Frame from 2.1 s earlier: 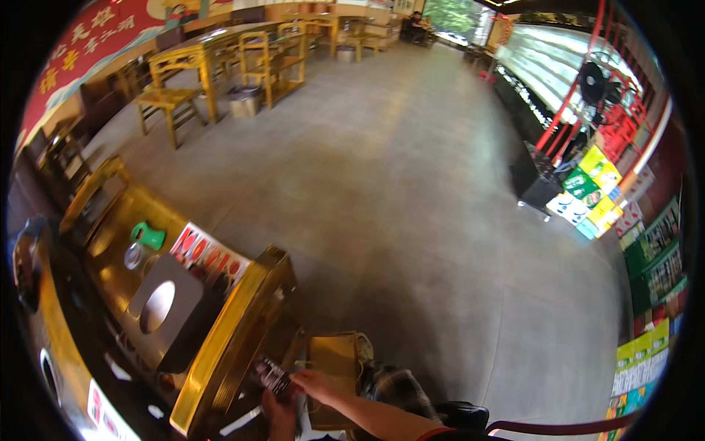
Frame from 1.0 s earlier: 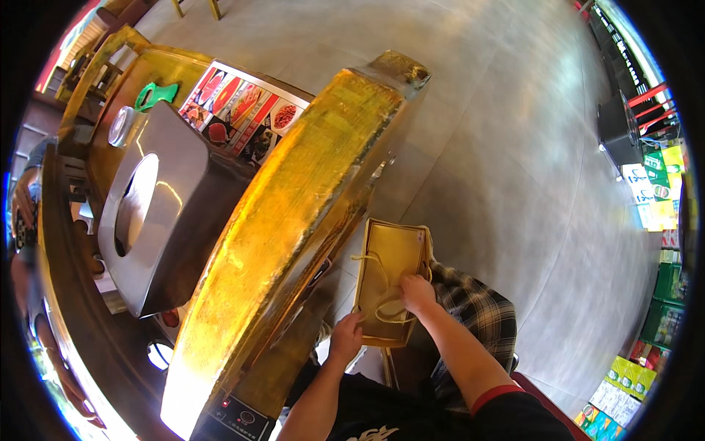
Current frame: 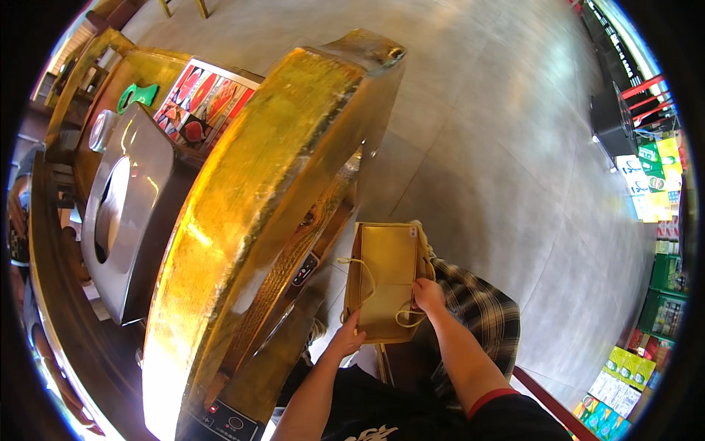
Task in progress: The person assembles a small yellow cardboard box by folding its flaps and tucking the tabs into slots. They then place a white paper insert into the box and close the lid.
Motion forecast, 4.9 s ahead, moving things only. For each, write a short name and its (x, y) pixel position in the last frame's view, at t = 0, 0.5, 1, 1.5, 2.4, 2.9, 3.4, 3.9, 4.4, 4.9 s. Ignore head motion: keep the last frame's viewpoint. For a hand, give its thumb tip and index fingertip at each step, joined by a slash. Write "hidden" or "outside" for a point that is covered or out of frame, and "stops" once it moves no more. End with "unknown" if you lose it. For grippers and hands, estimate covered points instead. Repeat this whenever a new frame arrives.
yellow paper gift bag: (355, 282) (355, 284) (355, 283) (357, 288) (373, 245) (366, 246) (370, 245) (354, 276) (355, 286) (370, 281)
gold fold-out gift box: (388, 280) (388, 280) (388, 280) (388, 280) (411, 275) (408, 281) (415, 280) (419, 292) (418, 298) (408, 304)
left hand: (365, 333)/(360, 311) (361, 331)/(359, 305) (367, 332)/(355, 305) (378, 330)/(381, 312) (390, 316)/(389, 315) (389, 319)/(390, 315) (398, 317)/(396, 314) (368, 309)/(372, 304) (357, 323)/(366, 305) (373, 317)/(370, 297)
right hand: (414, 282)/(414, 284) (416, 285)/(422, 282) (411, 295)/(420, 298) (408, 301)/(416, 308) (394, 318)/(400, 318) (392, 335)/(396, 334) (391, 335)/(400, 327) (403, 308)/(402, 324) (420, 300)/(417, 318) (442, 289)/(442, 309)

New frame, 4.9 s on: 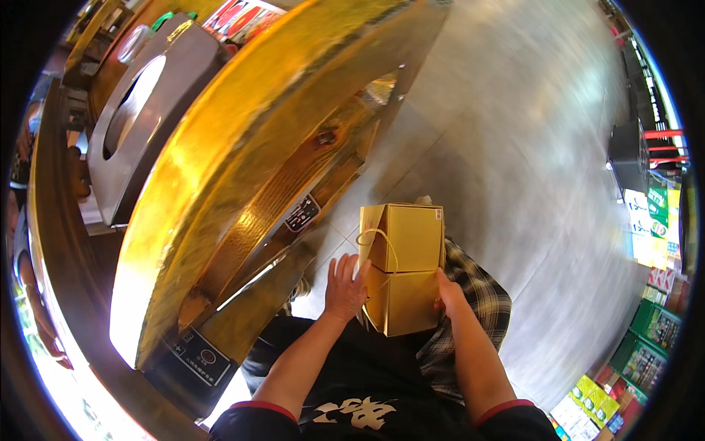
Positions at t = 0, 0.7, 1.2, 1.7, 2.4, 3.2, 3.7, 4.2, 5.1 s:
yellow paper gift bag: (368, 245) (361, 253) (432, 254) (424, 276) (421, 284) (358, 276) (362, 263) (359, 250) (362, 240)
gold fold-out gift box: (410, 269) (396, 284) (383, 284) (380, 281) (378, 284) (394, 265) (412, 271) (419, 268) (413, 308)
left hand: (364, 283)/(366, 261) (359, 298)/(356, 296) (357, 284)/(350, 257) (355, 276)/(345, 245) (353, 277)/(351, 256) (373, 329)/(365, 290) (362, 328)/(359, 304) (356, 320)/(358, 311) (316, 281)/(331, 286)
right hand: (437, 269)/(433, 290) (416, 320)/(416, 320) (395, 318)/(405, 316) (388, 319)/(397, 314) (386, 330)/(382, 316) (410, 283)/(411, 286) (435, 293)/(435, 291) (468, 291)/(467, 295) (453, 338)/(444, 342)

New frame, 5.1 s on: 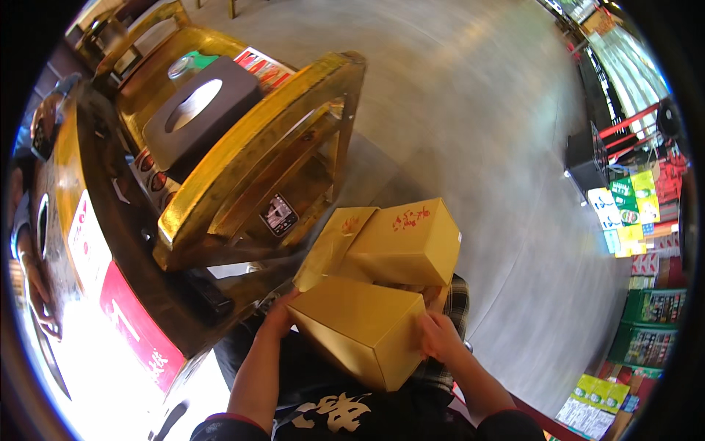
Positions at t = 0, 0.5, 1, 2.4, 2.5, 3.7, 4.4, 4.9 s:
yellow paper gift bag: (331, 245) (331, 245) (331, 245) (343, 236) (343, 236) (371, 256) stops
gold fold-out gift box: (380, 300) (364, 344) (386, 347) (442, 340) (447, 342) (535, 270) (424, 311) (441, 307)
left hand: (295, 289)/(309, 295) (298, 309)/(315, 305) (314, 361)/(333, 335) (362, 266)/(373, 256) (359, 270)/(367, 262) (327, 309)/(327, 310) (357, 281)/(361, 271) (382, 330)/(394, 290)
right hand: (417, 316)/(412, 325) (418, 396)/(430, 367) (463, 388)/(471, 365) (509, 368)/(500, 342) (514, 369)/(505, 343) (584, 329)/(579, 308) (469, 350)/(467, 335) (474, 329)/(467, 328)

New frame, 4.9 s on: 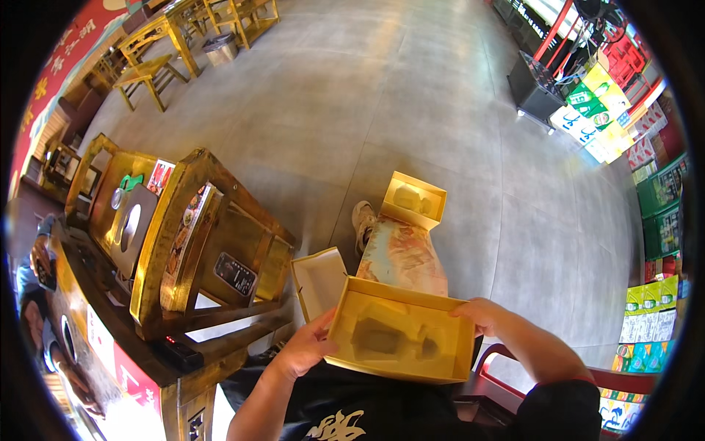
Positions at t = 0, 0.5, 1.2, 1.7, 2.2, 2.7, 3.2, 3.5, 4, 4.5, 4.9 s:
gold fold-out gift box: (401, 309) (402, 322) (415, 319) (415, 300) (423, 301) (424, 307) (413, 325) (414, 330) (415, 333) (411, 323) (411, 326)
left hand: (338, 348)/(345, 309) (338, 370)/(344, 333) (363, 370)/(364, 328) (368, 320)/(365, 311) (363, 317)/(362, 311) (362, 319)/(359, 312) (358, 297)/(356, 297) (364, 304)/(363, 303) (352, 319)/(363, 309) (350, 321)/(360, 312) (356, 310)/(359, 310)
right hand: (451, 316)/(448, 316) (459, 334)/(447, 320) (444, 318)/(446, 301) (369, 304)/(382, 306) (353, 285)/(371, 274) (349, 282)/(375, 289) (350, 277)/(371, 291) (358, 292)/(378, 296) (358, 310)/(372, 306) (366, 316)/(372, 313) (356, 292)/(374, 296)

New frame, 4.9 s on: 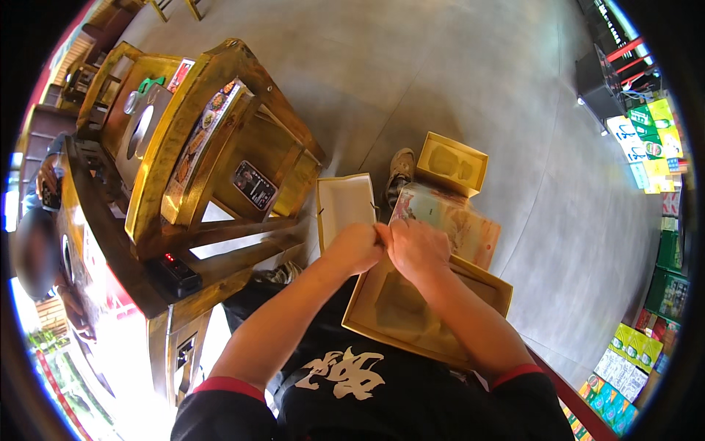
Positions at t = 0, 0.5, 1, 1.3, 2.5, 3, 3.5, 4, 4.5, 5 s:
gold fold-out gift box: (432, 281) (430, 271) (431, 271) (423, 273) (409, 272) (408, 264) (402, 263) (401, 270) (403, 274) (406, 268)
left hand: (379, 248)/(381, 249) (389, 238)/(387, 240) (393, 234)/(393, 235) (377, 228)/(376, 226) (406, 195)/(402, 192) (411, 163)/(397, 184) (400, 155)/(385, 179) (403, 182)/(395, 189) (402, 186)/(382, 198) (385, 185)/(371, 192)
right hand: (383, 229)/(401, 238) (390, 202)/(408, 214) (391, 200)/(410, 215) (383, 202)/(402, 219) (418, 192)/(416, 189) (414, 196)/(414, 197) (402, 199)/(405, 203) (408, 191)/(407, 183) (410, 197)/(411, 196) (399, 211)/(397, 210)

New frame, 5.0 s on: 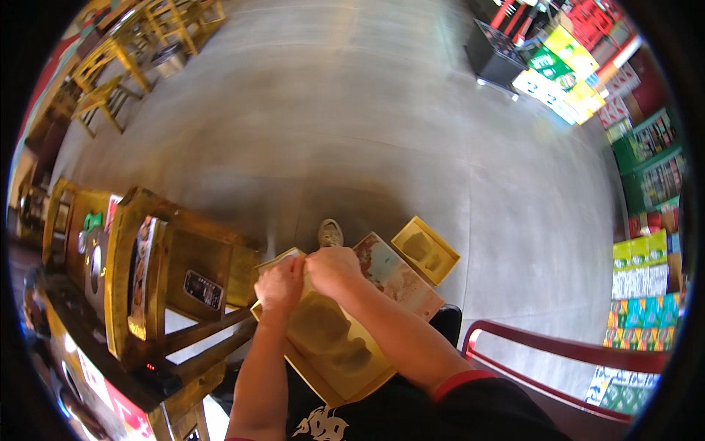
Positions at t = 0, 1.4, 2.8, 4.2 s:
gold fold-out gift box: (347, 320) (349, 318) (394, 301) (353, 259)
left hand: (300, 257)/(293, 266) (295, 249)/(289, 259) (351, 295)/(345, 285) (386, 275)/(371, 295)
right hand: (320, 274)/(319, 274) (310, 269)/(311, 271) (342, 260)/(363, 262) (350, 228)/(363, 239)

